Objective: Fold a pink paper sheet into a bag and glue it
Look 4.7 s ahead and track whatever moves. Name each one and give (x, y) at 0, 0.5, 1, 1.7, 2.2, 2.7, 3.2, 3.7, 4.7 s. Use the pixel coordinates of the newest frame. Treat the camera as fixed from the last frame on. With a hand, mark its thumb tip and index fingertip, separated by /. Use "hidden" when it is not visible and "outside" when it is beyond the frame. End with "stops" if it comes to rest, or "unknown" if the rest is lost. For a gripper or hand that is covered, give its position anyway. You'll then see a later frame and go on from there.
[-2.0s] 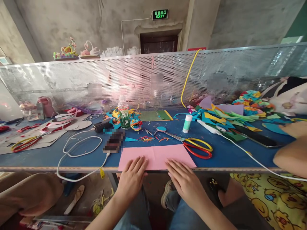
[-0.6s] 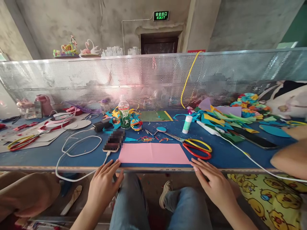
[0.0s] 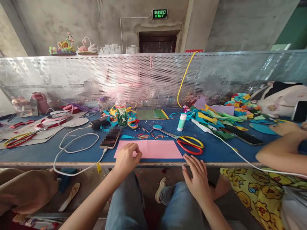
pink paper sheet: (150, 149) (150, 147) (149, 146) (155, 159) (160, 134) (145, 145) (144, 142) (147, 140) (148, 141)
left hand: (138, 150)/(139, 153) (150, 149)/(149, 136) (146, 141)/(148, 137) (146, 167)/(152, 165) (138, 128)/(141, 127) (144, 168)/(150, 159) (155, 161)/(154, 151) (153, 151)/(153, 143) (152, 151)/(153, 149)
right hand: (185, 167)/(183, 156) (185, 166)/(183, 156) (185, 166)/(183, 156) (193, 169)/(184, 165) (197, 136)/(189, 132) (170, 161)/(164, 161) (169, 156)/(167, 158) (174, 164)/(168, 158) (173, 160)/(168, 156)

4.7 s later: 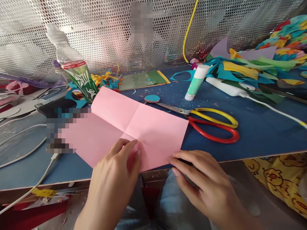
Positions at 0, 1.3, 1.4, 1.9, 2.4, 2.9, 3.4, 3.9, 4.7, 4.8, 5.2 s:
pink paper sheet: (127, 132) (127, 132) (127, 133) (126, 133) (126, 133) (123, 133) (116, 135) (115, 140) (117, 137) stops
left hand: (136, 153)/(140, 144) (158, 177)/(165, 159) (158, 178)/(165, 159) (159, 179)/(165, 159) (154, 180)/(165, 159) (152, 176)/(160, 161) (154, 162)/(161, 148) (160, 160)/(161, 142) (180, 173)/(162, 143) (178, 171)/(161, 143) unknown
right hand: (178, 168)/(168, 161) (181, 170)/(173, 161) (181, 171)/(174, 161) (181, 172)/(173, 163) (181, 170)/(172, 163) (182, 164)/(170, 163) (183, 145)/(169, 148) (178, 139)/(165, 141) (179, 149)/(164, 143) (180, 149)/(164, 142) (185, 151)/(168, 146)

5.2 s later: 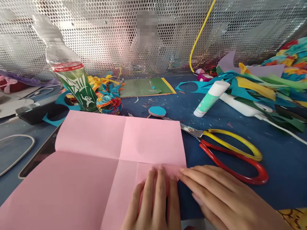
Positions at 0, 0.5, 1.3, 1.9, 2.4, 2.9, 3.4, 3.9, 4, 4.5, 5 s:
pink paper sheet: (118, 161) (117, 161) (114, 166) (107, 171) (104, 174) (119, 157) (121, 156) (121, 160) (121, 160) (123, 164) (124, 172)
right hand: (207, 198)/(180, 182) (205, 200)/(180, 182) (198, 193)/(179, 184) (194, 190)/(178, 186) (184, 192)/(169, 183) (195, 160)/(182, 157) (192, 161)/(182, 158) (195, 160)/(183, 159) (195, 160)/(183, 159) (202, 175)/(187, 172) (201, 192)/(189, 171)

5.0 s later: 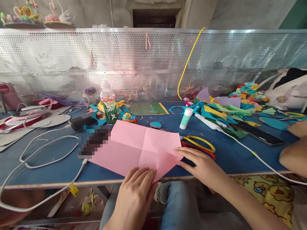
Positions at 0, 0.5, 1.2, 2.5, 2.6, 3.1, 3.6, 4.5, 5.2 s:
pink paper sheet: (141, 149) (142, 150) (141, 150) (142, 146) (142, 146) (144, 143) (145, 143) (145, 143) (141, 143)
left hand: (154, 181)/(158, 171) (160, 191)/(167, 185) (106, 185)/(107, 166) (123, 170)/(122, 165) (123, 170)/(124, 167) (130, 181)/(132, 169) (134, 181)/(133, 168) (133, 183)/(132, 168) (132, 180)/(132, 167)
right hand: (179, 160)/(173, 151) (186, 162)/(181, 166) (201, 134)/(200, 132) (136, 160)/(146, 169) (136, 156)/(146, 162) (138, 153)/(147, 154) (141, 152)/(148, 154) (138, 150)/(147, 152) (141, 152)/(138, 149)

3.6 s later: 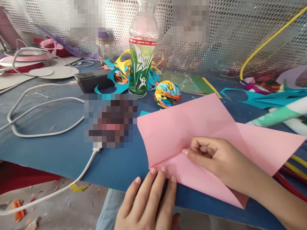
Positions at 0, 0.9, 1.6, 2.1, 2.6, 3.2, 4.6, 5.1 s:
pink paper sheet: (201, 141) (202, 141) (208, 145) (216, 153) (216, 154) (217, 171) (228, 196) (240, 196)
left hand: (176, 204)/(174, 178) (171, 203)/(171, 177) (176, 206)/(174, 178) (172, 213)/(174, 181) (171, 217)/(175, 182) outside (148, 222)/(176, 216) unknown
right hand: (187, 151)/(201, 160) (183, 147)/(201, 156) (221, 174)/(207, 159) (217, 219)/(191, 187) outside/(225, 205) outside/(260, 220) outside outside

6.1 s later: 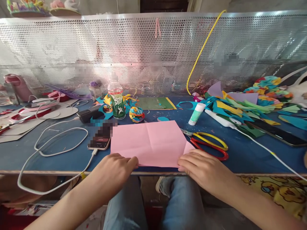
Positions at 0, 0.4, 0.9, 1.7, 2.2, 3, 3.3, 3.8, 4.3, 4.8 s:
left hand: (128, 166)/(131, 170) (120, 151)/(132, 150) (155, 170)/(156, 152) (153, 171)/(154, 153) (151, 167)/(154, 154) (154, 175)/(153, 154) (156, 180)/(153, 155) (140, 184)/(142, 157) (113, 185)/(115, 162) (126, 162)/(129, 141)
right hand: (182, 165)/(179, 167) (169, 146)/(178, 151) (168, 145)/(176, 147) stops

